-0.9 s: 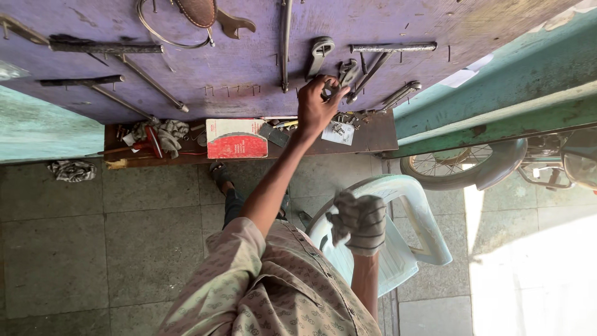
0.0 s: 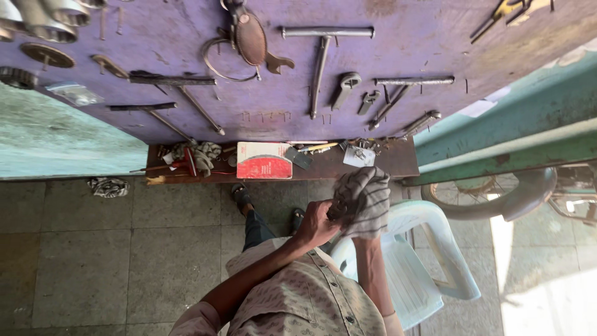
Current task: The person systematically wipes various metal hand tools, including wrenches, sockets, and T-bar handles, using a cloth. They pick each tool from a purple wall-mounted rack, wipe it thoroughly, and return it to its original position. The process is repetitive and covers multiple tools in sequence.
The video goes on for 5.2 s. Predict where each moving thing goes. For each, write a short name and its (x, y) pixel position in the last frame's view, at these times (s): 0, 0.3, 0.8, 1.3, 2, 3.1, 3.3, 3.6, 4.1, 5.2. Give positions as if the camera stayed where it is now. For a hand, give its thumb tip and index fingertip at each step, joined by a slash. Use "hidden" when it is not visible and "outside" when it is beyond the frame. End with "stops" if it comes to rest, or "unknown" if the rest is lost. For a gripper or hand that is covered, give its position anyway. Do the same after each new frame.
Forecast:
grey striped cloth: (362, 202) (365, 196) (369, 202) (350, 218) (342, 232) (374, 211) (365, 207) (329, 202) (349, 228) (376, 126)
bunch of flat metal wrenches: (336, 211) (336, 204) (336, 216) (334, 192) (329, 190) (332, 209) (314, 198) (320, 218) (330, 207) (290, 180)
left hand: (349, 218)/(346, 211) (351, 212)/(347, 212) (349, 221)/(344, 218) (338, 194)/(336, 189) (336, 188)/(333, 189) (333, 215)/(321, 212) (321, 202)/(318, 203) (326, 214)/(318, 213) (343, 207)/(338, 205) (289, 165)/(294, 152)
right hand: (354, 183)/(359, 173) (343, 207)/(374, 178) (376, 188)/(365, 189) (339, 196)/(336, 188) (326, 227)/(326, 221) (351, 202)/(357, 187) (348, 192)/(350, 176) (328, 202)/(343, 186) (331, 210)/(335, 207) (367, 121)/(377, 111)

